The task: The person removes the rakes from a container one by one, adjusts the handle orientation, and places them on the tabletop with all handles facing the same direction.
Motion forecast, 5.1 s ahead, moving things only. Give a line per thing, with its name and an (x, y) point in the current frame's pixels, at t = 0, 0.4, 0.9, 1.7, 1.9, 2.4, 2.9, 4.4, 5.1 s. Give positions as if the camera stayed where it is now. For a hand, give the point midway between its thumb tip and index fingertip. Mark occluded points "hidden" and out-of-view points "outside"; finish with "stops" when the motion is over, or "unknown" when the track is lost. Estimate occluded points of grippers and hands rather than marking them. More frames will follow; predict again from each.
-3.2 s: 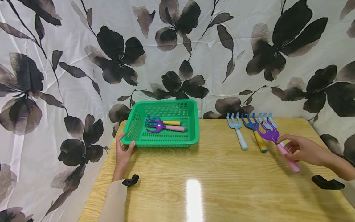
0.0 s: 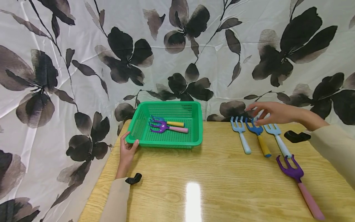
purple rake with pink handle: (169, 128) (169, 128) (169, 128) (169, 128) (169, 128) (169, 128) (169, 129) (173, 113) (208, 111)
right hand: (254, 117) (228, 107) (201, 105) (177, 116) (176, 121) (175, 129) (176, 131) (182, 117) (216, 116)

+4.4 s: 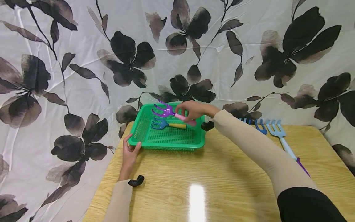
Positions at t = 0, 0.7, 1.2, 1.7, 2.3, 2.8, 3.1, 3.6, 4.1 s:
purple rake with pink handle: (175, 115) (210, 112) (245, 125) (273, 150) (286, 179) (286, 186) stops
right hand: (184, 118) (218, 118) (253, 131) (280, 157) (293, 187) (292, 194) stops

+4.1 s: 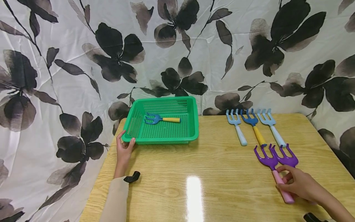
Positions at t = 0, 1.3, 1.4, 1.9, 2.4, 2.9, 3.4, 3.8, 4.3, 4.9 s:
blue claw rake with yellow handle: (163, 120) (163, 120) (163, 120) (163, 120) (163, 120) (163, 120) (162, 120) (162, 120) (162, 121) (164, 111)
right hand: (280, 179) (229, 120) (221, 116) (188, 108) (168, 106) (166, 115) (168, 120) (169, 122) (170, 121) (171, 112)

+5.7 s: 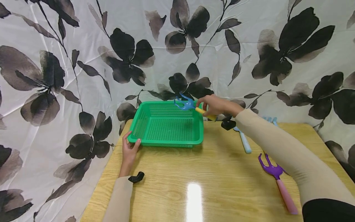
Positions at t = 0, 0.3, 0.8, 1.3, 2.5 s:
blue claw rake with yellow handle: (196, 109) (212, 113) (239, 124) (256, 147) hidden
right hand: (203, 111) (220, 116) (246, 128) (262, 154) unknown

